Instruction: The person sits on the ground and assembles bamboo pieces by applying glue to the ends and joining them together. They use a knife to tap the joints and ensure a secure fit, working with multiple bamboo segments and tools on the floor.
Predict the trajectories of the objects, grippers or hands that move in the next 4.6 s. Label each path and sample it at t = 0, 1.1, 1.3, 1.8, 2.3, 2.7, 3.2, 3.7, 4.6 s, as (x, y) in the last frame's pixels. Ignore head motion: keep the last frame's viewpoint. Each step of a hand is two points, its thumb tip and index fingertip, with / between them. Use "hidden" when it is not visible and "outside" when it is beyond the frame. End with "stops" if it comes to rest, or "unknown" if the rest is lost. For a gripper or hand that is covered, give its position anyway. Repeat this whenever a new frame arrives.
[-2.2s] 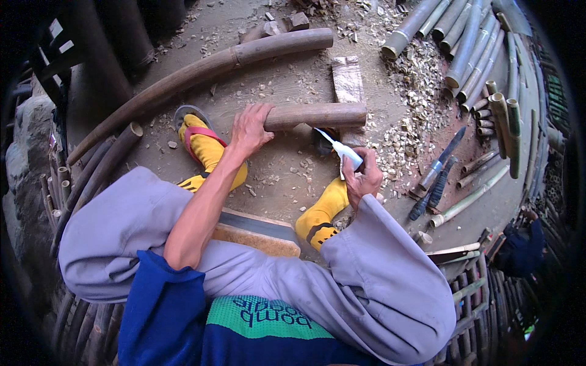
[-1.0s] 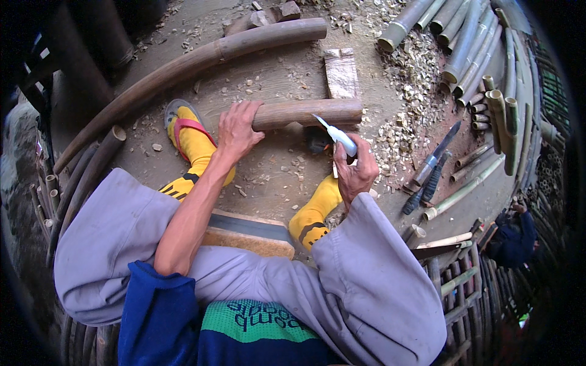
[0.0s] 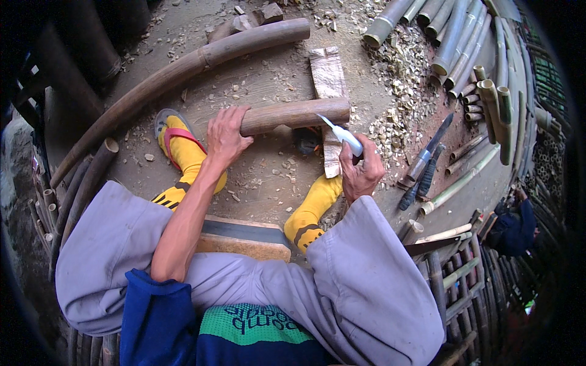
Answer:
short notched bamboo tube: (293, 114) (294, 115) (293, 115) (293, 115) (291, 115) (321, 117) stops
small white glue bottle: (347, 139) (360, 140) (362, 140) (366, 141) (374, 145) (341, 147) (343, 147) (347, 145) (357, 144)
left hand: (248, 137)/(247, 107) (248, 137)/(247, 107) (248, 137)/(248, 106) (249, 137)/(247, 106) (249, 136)/(247, 105) (285, 143)/(282, 110) stops
right hand: (345, 143)/(355, 135) (357, 143)/(367, 135) (359, 144)/(370, 136) (363, 144)/(374, 136) (372, 151)/(380, 143) (341, 153)/(350, 143) (343, 152)/(352, 143) (346, 151)/(356, 141) (356, 147)/(365, 139)

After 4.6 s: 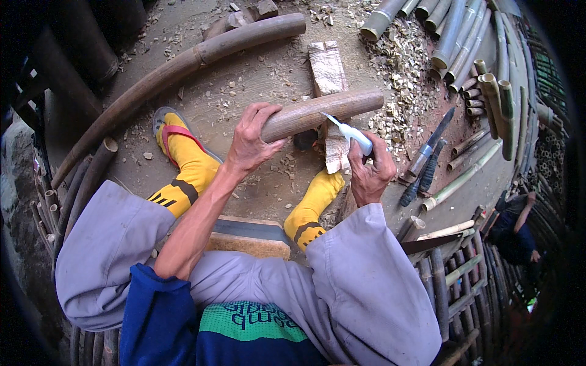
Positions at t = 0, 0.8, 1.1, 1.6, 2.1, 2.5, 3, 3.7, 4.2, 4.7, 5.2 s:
short notched bamboo tube: (320, 111) (321, 111) (321, 110) (321, 110) (322, 110) (322, 109) (322, 108) (332, 113) (378, 140) (403, 166) (414, 123)
small white glue bottle: (354, 138) (356, 138) (356, 137) (358, 137) (360, 137) (362, 136) (365, 135) (385, 151) (393, 154) (396, 156) (400, 158)
long brown bamboo pole: (165, 75) (165, 75) (165, 75) (165, 75) (165, 75) (165, 75) (165, 75) (165, 75) (165, 75) (165, 75) (140, 87)
right hand: (353, 141)/(363, 133) (354, 141)/(364, 132) (353, 141)/(364, 132) (355, 141)/(365, 133) (357, 141)/(368, 132) (360, 140)/(370, 132) (364, 138)/(373, 130) (376, 152)/(383, 146) (388, 152)/(391, 153) (374, 181)/(386, 168) (385, 136)/(414, 142)

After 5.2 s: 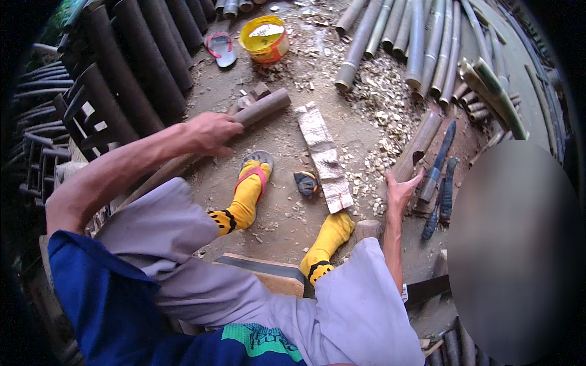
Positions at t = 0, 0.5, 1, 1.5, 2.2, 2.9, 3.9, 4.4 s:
small white glue bottle: (410, 191) (411, 190) (411, 190) (411, 190) (413, 193) (408, 191) (379, 152) (373, 148)
long brown bamboo pole: (190, 156) (207, 156) (244, 167) (242, 164) (249, 160) stops
left hand: (232, 156)/(245, 133) (223, 152)/(221, 133) (252, 173)/(261, 148) (252, 171)/(258, 146) (346, 150)/(338, 126) (347, 148)/(344, 124) stops
right hand: (391, 174)/(423, 172) (339, 207)/(353, 185) (326, 193)/(339, 172) (323, 192)/(334, 176) (407, 199)/(418, 202) (406, 197)/(409, 199) (382, 161)/(387, 157) (375, 157)/(382, 150)

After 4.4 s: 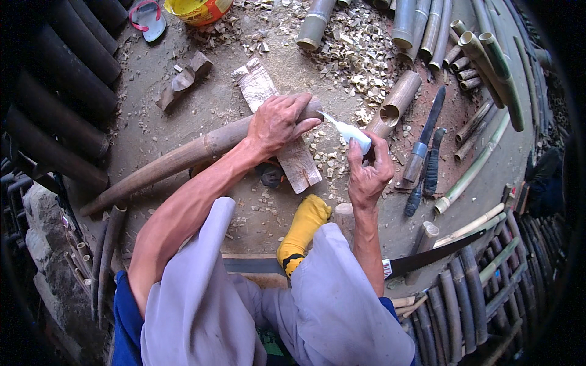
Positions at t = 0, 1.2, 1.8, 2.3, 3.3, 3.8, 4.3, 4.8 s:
small white glue bottle: (353, 136) (352, 135) (347, 134) (347, 135) (385, 176) (391, 168) stops
right hand: (353, 142)/(362, 133) (354, 141)/(362, 129) (348, 141)/(355, 129) (348, 141)/(355, 129) (380, 177)/(384, 177) (369, 160)/(382, 150) (319, 115)/(309, 94) (317, 115)/(308, 98)

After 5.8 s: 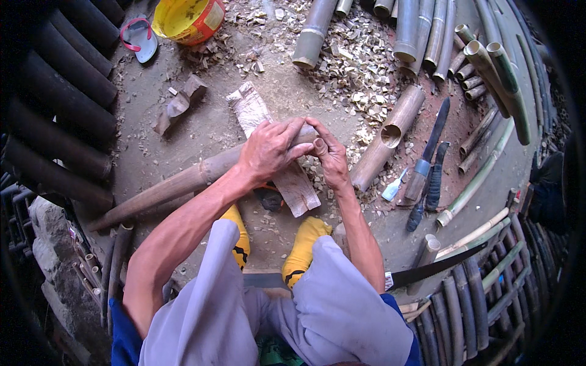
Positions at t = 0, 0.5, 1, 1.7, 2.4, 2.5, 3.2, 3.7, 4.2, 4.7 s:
long brown bamboo pole: (195, 176) (195, 176) (192, 177) (193, 176) (192, 176) (192, 176) (192, 177) (191, 179) (191, 180) (186, 184)
left hand: (310, 149)/(303, 120) (308, 149)/(303, 119) (310, 149)/(305, 118) (309, 149)/(304, 118) (309, 148)/(304, 119) (309, 148)/(304, 119) (311, 149)/(305, 118) (311, 148)/(304, 117) (309, 149)/(301, 117) (221, 183)/(211, 153)
right hand: (314, 140)/(308, 120) (316, 140)/(309, 119) (316, 139)/(310, 119) (316, 139)/(310, 120) (316, 138)/(311, 117) (316, 138)/(310, 117) (317, 139)/(311, 119) (317, 138)/(310, 117) (317, 138)/(311, 118) (325, 136)/(332, 113)

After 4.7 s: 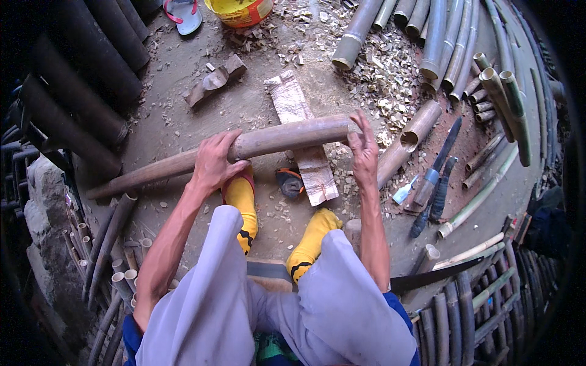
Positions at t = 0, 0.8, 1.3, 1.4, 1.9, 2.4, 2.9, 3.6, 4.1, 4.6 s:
short notched bamboo tube: (406, 143) (406, 143) (376, 168) (353, 170) (284, 154) (272, 174) (270, 173) (290, 165) stops
left hand: (243, 164)/(239, 132) (242, 158)/(240, 130) (290, 183)/(287, 149) (307, 198)/(306, 167) (272, 173)/(281, 150) (216, 164)/(222, 153) (203, 172)/(212, 164) (230, 176)/(233, 165) (230, 185)/(234, 167) (231, 186)/(237, 168)
right hand: (351, 132)/(358, 113) (371, 175)/(403, 170) (336, 198)/(341, 178) (315, 213)/(322, 185) (303, 217)/(303, 180) (348, 191)/(350, 162) (347, 169)/(342, 152) (365, 153)/(366, 134) stops

